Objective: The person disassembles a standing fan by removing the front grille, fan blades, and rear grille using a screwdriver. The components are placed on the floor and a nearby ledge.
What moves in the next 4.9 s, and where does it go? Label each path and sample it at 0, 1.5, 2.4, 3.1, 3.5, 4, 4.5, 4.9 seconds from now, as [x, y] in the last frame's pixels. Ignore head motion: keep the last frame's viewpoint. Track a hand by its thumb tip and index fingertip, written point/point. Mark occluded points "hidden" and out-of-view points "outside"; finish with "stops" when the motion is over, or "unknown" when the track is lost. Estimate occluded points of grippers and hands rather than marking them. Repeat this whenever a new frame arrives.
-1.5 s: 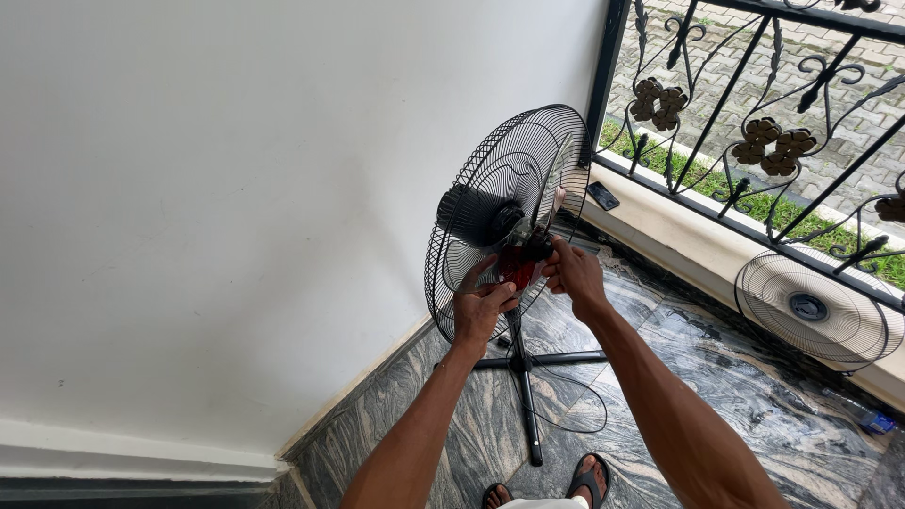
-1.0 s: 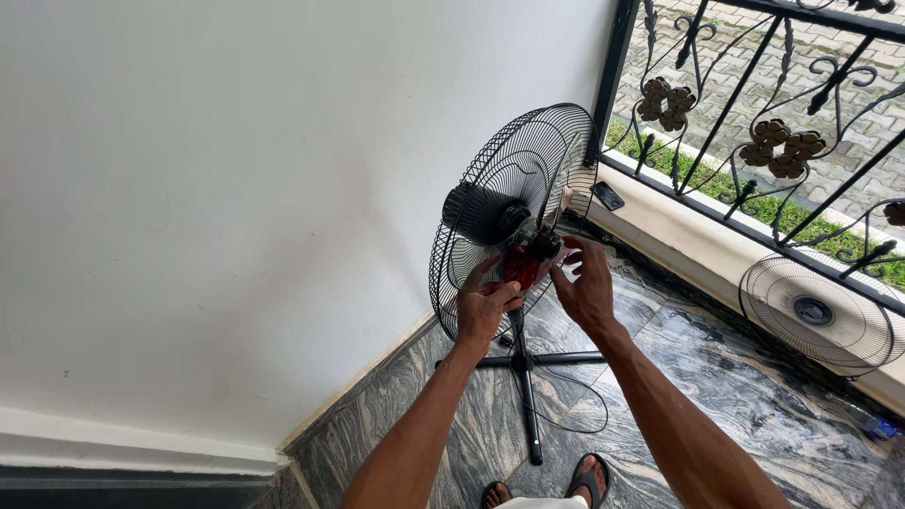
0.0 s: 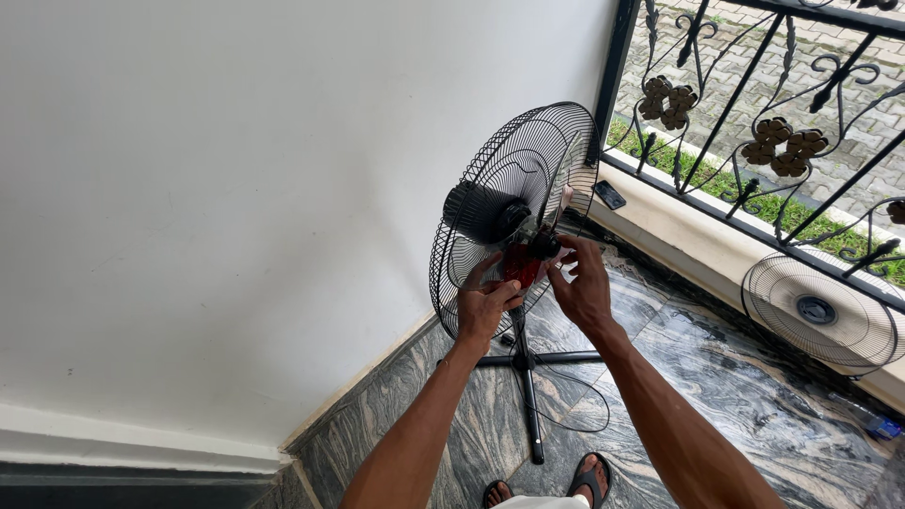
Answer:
black round blade cap: [546, 245] [545, 246] [562, 262] [566, 300] [655, 374] [861, 424] outside outside
left hand: [516, 284]/[499, 255] [514, 286]/[496, 255] [517, 289]/[500, 262] [523, 325]/[524, 319] [620, 359]/[616, 348] [838, 400]/[831, 384] outside outside
right hand: [550, 267]/[562, 241] [554, 257]/[564, 247] [577, 260]/[561, 276] [584, 313]/[563, 293] [662, 363]/[646, 351] [845, 433]/[861, 403] outside outside

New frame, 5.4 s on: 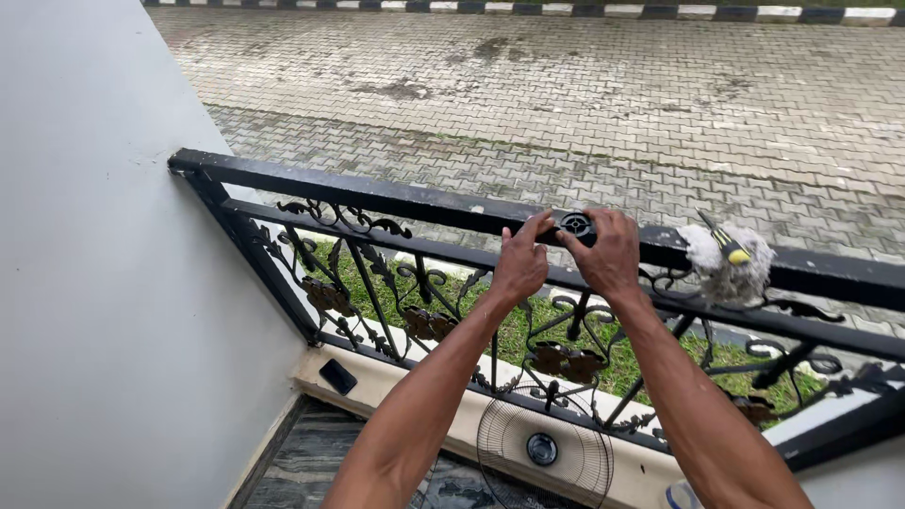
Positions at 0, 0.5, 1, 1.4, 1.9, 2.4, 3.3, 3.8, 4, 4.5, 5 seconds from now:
left hand: [541, 246]/[548, 212] [542, 232]/[547, 197] [411, 417]/[389, 381] outside outside outside outside outside outside outside outside
right hand: [558, 236]/[587, 214] [542, 228]/[581, 199] [569, 252]/[582, 238] outside outside outside outside outside outside outside outside

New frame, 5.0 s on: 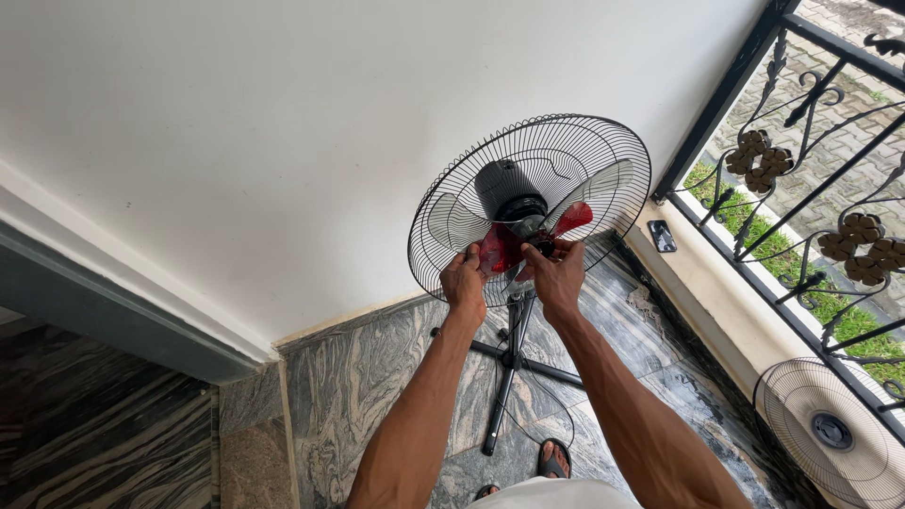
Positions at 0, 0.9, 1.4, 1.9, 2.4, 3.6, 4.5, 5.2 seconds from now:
small red fan blade: [539, 245] [542, 248] [547, 250] [552, 271] [561, 281] [749, 345] outside outside
left hand: [473, 247]/[482, 245] [477, 246]/[485, 244] [480, 247]/[489, 245] [475, 248]/[483, 243] [507, 290]/[514, 281] [698, 317]/[689, 293] outside [901, 386]/outside
right hand: [524, 246]/[553, 246] [527, 252]/[556, 252] [533, 254]/[561, 253] [546, 275]/[569, 271] [593, 288]/[568, 280] [787, 366]/[747, 339] outside outside

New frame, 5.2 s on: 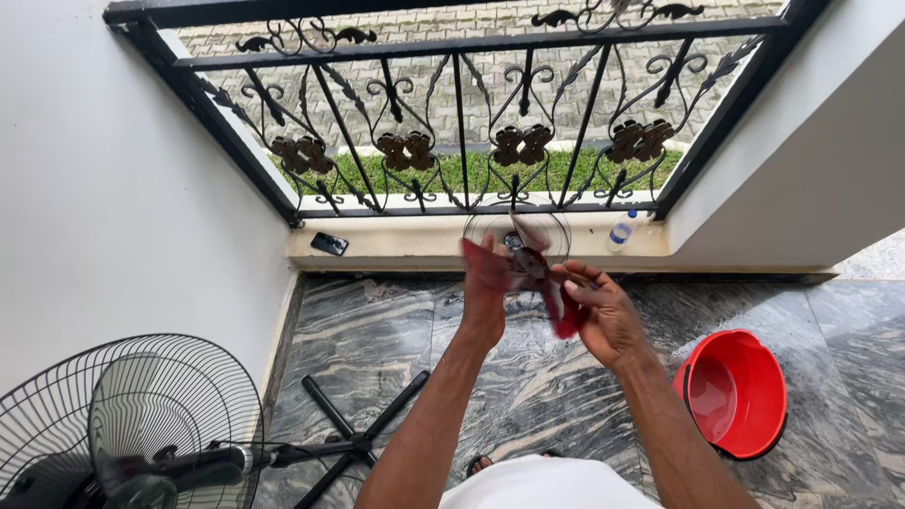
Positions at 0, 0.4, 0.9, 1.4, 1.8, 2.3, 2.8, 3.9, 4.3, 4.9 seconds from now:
small red fan blade: [527, 264] [499, 270] [518, 318] [534, 282] [529, 266] [479, 221] stops
large clear fan blade: [144, 488] [144, 488] [144, 488] [144, 488] [144, 488] [144, 488] [144, 488] [144, 488] [144, 488] [102, 482]
left hand: [478, 247]/[490, 235] [462, 264]/[496, 251] [497, 339]/[505, 332] [518, 308]/[513, 309] [525, 267]/[521, 272] [521, 287]/[517, 290] [537, 348]/[536, 342] outside/[251, 506] outside outside
right hand: [575, 285]/[575, 265] [527, 303]/[530, 297] [537, 352]/[532, 351] [544, 314]/[547, 317] [536, 287]/[536, 285] [520, 279]/[518, 279] [523, 340]/[520, 341] outside [124, 480]/[142, 450] [99, 488]/[137, 419]

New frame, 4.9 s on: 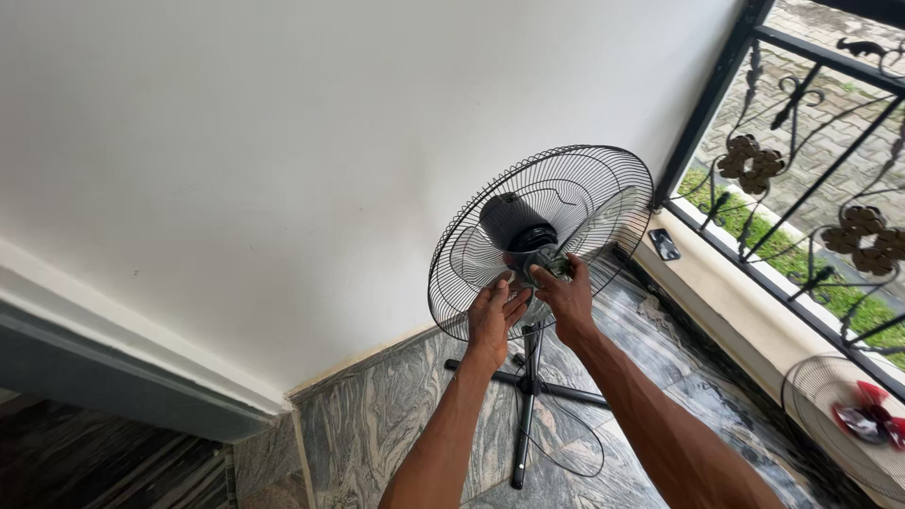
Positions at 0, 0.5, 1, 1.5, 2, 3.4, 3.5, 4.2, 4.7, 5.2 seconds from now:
large clear fan blade: [544, 267] [559, 279] [561, 321] [642, 436] [724, 495] [792, 500] [800, 491] [814, 430] [812, 399] [884, 431]
left hand: [503, 283]/[511, 275] [512, 294]/[520, 285] [517, 327]/[519, 323] [613, 422]/[611, 413] [726, 498]/[697, 474] [773, 500]/[767, 473] [774, 488]/[774, 463] [777, 423]/[788, 397] [780, 399]/[772, 383] [861, 450]/[833, 436]
right hand: [535, 268]/[566, 255] [545, 279]/[575, 266] [568, 346]/[582, 316] [699, 483]/[684, 461] outside outside outside [837, 469]/[829, 464] [815, 481]/[811, 483] [852, 489]/[845, 486]

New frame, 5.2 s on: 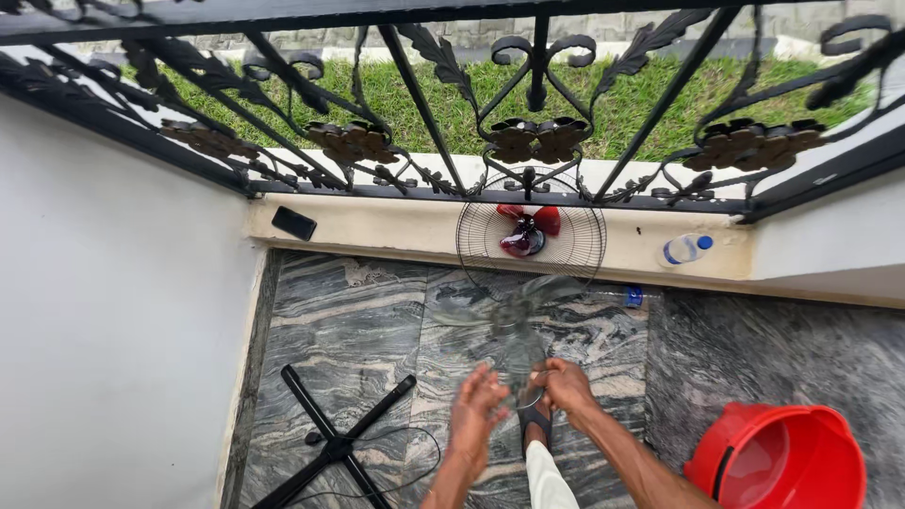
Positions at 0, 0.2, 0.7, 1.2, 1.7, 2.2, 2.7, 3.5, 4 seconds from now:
large clear fan blade: [509, 314] [530, 283] [531, 240] [509, 241] stops
left hand: [498, 390]/[485, 367] [518, 371]/[507, 356] [505, 364]/[495, 354] [497, 397]/[490, 389] [449, 427]/[442, 403] outside outside outside outside
right hand: [536, 380]/[534, 373] [543, 335]/[542, 333] [545, 293]/[547, 290] [537, 298]/[545, 292] [462, 418]/[452, 414] outside outside outside outside

